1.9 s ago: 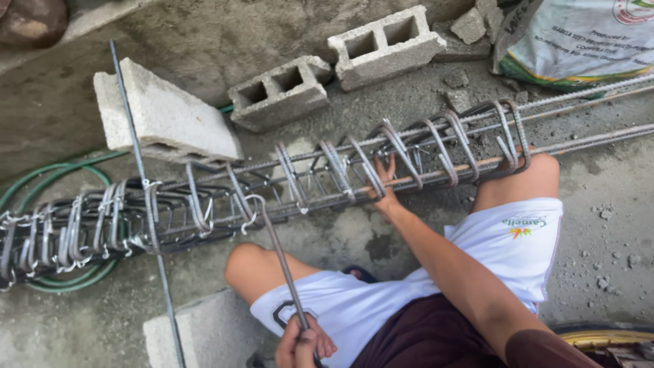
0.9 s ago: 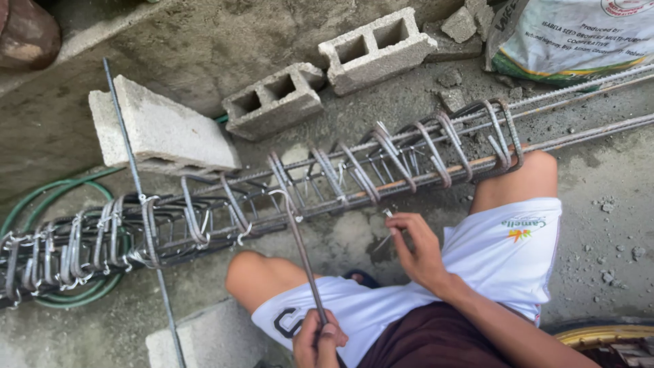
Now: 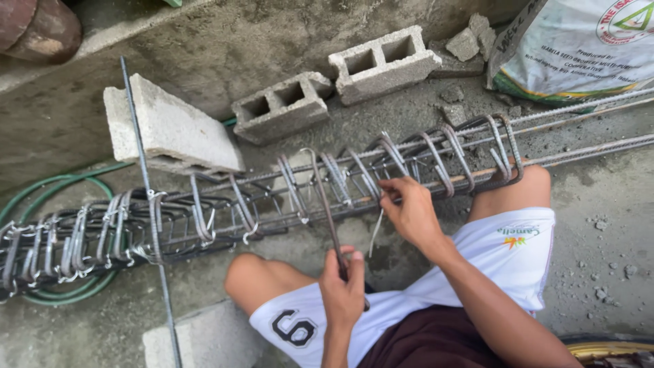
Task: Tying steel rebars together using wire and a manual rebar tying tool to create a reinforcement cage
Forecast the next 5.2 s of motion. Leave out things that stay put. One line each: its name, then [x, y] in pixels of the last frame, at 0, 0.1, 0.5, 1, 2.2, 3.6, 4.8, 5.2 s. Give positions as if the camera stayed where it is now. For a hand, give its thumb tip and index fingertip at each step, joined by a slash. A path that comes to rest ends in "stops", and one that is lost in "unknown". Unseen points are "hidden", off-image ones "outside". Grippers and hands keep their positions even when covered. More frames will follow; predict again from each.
metal rebar tying hook with loop handle: [333, 230] [340, 228] [358, 230] [360, 228] [354, 298] [357, 285] stops
thin silver tie wire: [378, 223] [380, 224] [380, 221] [379, 221] [384, 204] [388, 223] [390, 206] [388, 207]
left hand: [358, 258]/[355, 253] [363, 253]/[358, 242] [376, 254]/[375, 260] [378, 252]/[381, 261] [351, 334]/[362, 307] [355, 310]/[368, 282] [358, 314]/[366, 286] [357, 309]/[371, 284]
right hand: [386, 200]/[381, 185] [385, 202]/[381, 187] [388, 201]/[379, 187] [385, 212]/[376, 223] [391, 192]/[383, 201] [386, 205]/[377, 215] stops

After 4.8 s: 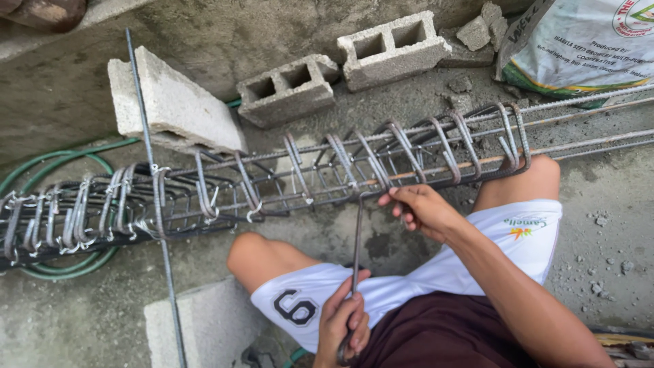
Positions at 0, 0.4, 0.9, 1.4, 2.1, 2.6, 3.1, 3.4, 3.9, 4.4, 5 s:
metal rebar tying hook with loop handle: [356, 276] [359, 277] [351, 277] [350, 276] [349, 277] [356, 282] [360, 280] [356, 273] [353, 267] [352, 263] [359, 274]
thin silver tie wire: [393, 196] [392, 197] [391, 196] [392, 205] [401, 204] [400, 201] [404, 200] [403, 203] [382, 196] [378, 187] [378, 190]
left hand: [357, 301]/[366, 274] [356, 296]/[371, 272] [346, 298]/[361, 273] [340, 299]/[359, 272] [341, 299]/[360, 272] [352, 324]/[363, 283] [361, 324]/[370, 297] [352, 326]/[361, 297] [348, 318]/[356, 293] [340, 327]/[354, 294] [362, 334]/[369, 302]
right hand: [393, 190]/[383, 204] [393, 189]/[382, 202] [392, 190]/[381, 199] [387, 191]/[380, 214] [394, 190]/[377, 201] [394, 192]/[387, 195] [399, 185]/[377, 203] [398, 187]/[375, 202] [383, 199]/[370, 196] [375, 204]/[364, 196] [377, 207]/[361, 197]

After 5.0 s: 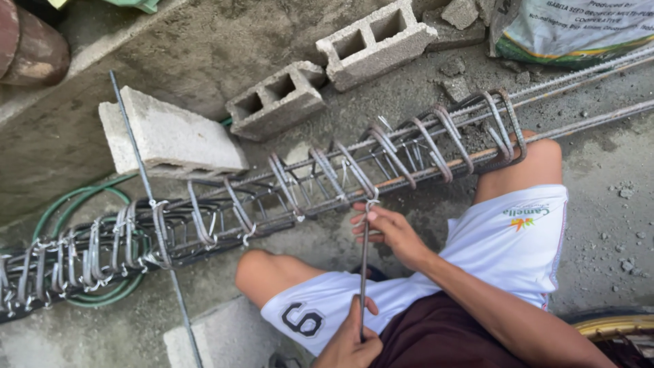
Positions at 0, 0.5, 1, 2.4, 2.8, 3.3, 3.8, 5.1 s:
metal rebar tying hook with loop handle: [363, 286] [358, 287] [338, 292] [323, 279] [331, 288] [364, 308] [355, 301] [349, 305]
thin silver tie wire: [372, 198] [375, 198] [375, 195] [374, 197] [371, 198] [365, 207] [365, 210] [373, 208]
left hand: [370, 347]/[376, 313] [370, 330]/[364, 315] [329, 343]/[342, 316] [289, 353]/[278, 315] outside/[295, 334] outside outside [316, 364]/[333, 346]
right hand: [371, 217]/[356, 207] [369, 207]/[362, 211] [368, 202]/[359, 215] [369, 202]/[356, 213] [372, 205]/[356, 218] [370, 212]/[354, 210] [368, 217]/[355, 214] [376, 216]/[367, 221]

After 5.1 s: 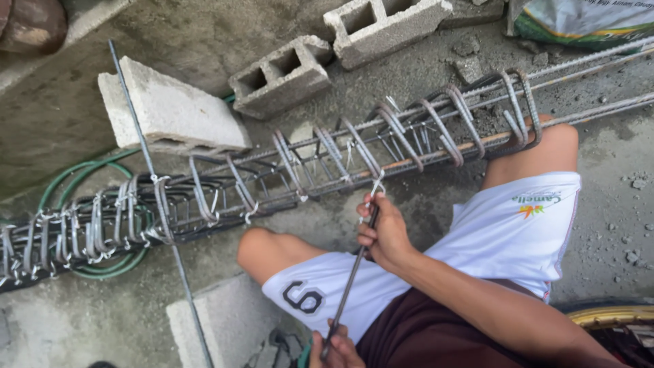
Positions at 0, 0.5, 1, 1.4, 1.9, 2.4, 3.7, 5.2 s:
metal rebar tying hook with loop handle: [349, 284] [361, 286] [360, 287] [359, 286] [357, 285] [350, 279] [349, 273] [360, 271]
left hand: [316, 338]/[334, 322] [345, 345]/[360, 325] [360, 351]/[343, 333] [364, 352]/[341, 339] [362, 347]/[337, 340] [345, 331]/[342, 298] [341, 355]/[347, 350] [360, 358]/[354, 353]
right hand: [378, 195]/[368, 200] [375, 197]/[364, 204] [366, 194]/[364, 203] [365, 194]/[364, 205] [365, 191]/[367, 207] [363, 193]/[363, 205] [369, 194]/[356, 201] [362, 200]/[388, 169]

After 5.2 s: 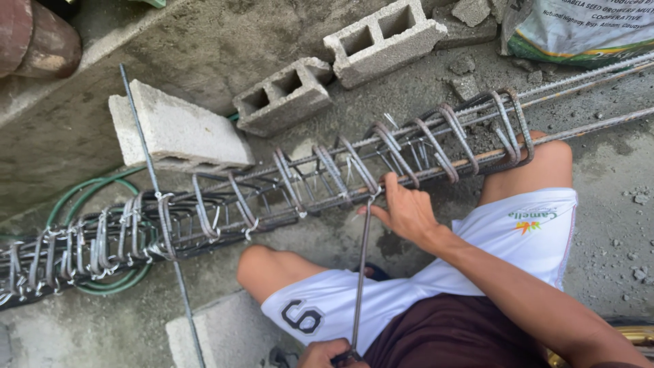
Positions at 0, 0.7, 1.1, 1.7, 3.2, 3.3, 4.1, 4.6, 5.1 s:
metal rebar tying hook with loop handle: [361, 281] [367, 279] [371, 279] [375, 283] [340, 281] [342, 284] [531, 230] [515, 221] [487, 242]
left hand: outside/[354, 365] outside/[361, 362] outside/[365, 367] outside [341, 332]/[342, 327] [343, 327]/[345, 319] [165, 259]/[162, 262] [163, 257]/[160, 259] [140, 242]/[130, 239]
right hand: [364, 211]/[389, 181] [364, 206]/[389, 186] [366, 205]/[388, 183] [369, 201]/[389, 181] [344, 228]/[343, 230] [350, 224]/[344, 228] [604, 175]/[597, 168] [583, 160]/[545, 186] [498, 192]/[476, 181]

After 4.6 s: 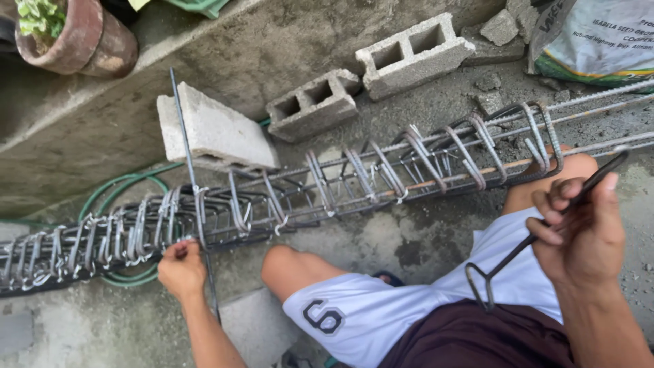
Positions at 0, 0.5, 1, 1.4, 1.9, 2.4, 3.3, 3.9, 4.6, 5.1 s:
metal rebar tying hook with loop handle: [542, 231] [514, 249] [438, 266] [467, 245] [474, 256] [473, 238] [456, 243] [492, 237] [481, 230] [476, 248]
thin silver tie wire: hidden hidden [407, 222] [436, 193] [453, 201] [440, 218] [438, 221] [446, 245] [442, 217] [463, 227]
left hand: [191, 243]/[188, 245] [189, 219]/[181, 215] [399, 228]/[401, 217] [434, 274]/[404, 207] [428, 275]/[423, 233] [431, 270]/[431, 236] [438, 286]/[405, 222] [420, 285]/[443, 290] [422, 268]/[430, 256] [433, 270]/[431, 268]
right hand: [614, 175]/[575, 198] [527, 201]/[505, 189] [413, 236]/[412, 239] [444, 206]/[444, 207] [445, 228]/[422, 191] [454, 206]/[440, 199] [442, 205]/[432, 201] [478, 205]/[466, 212] [464, 189]/[445, 184] [458, 203]/[447, 192]

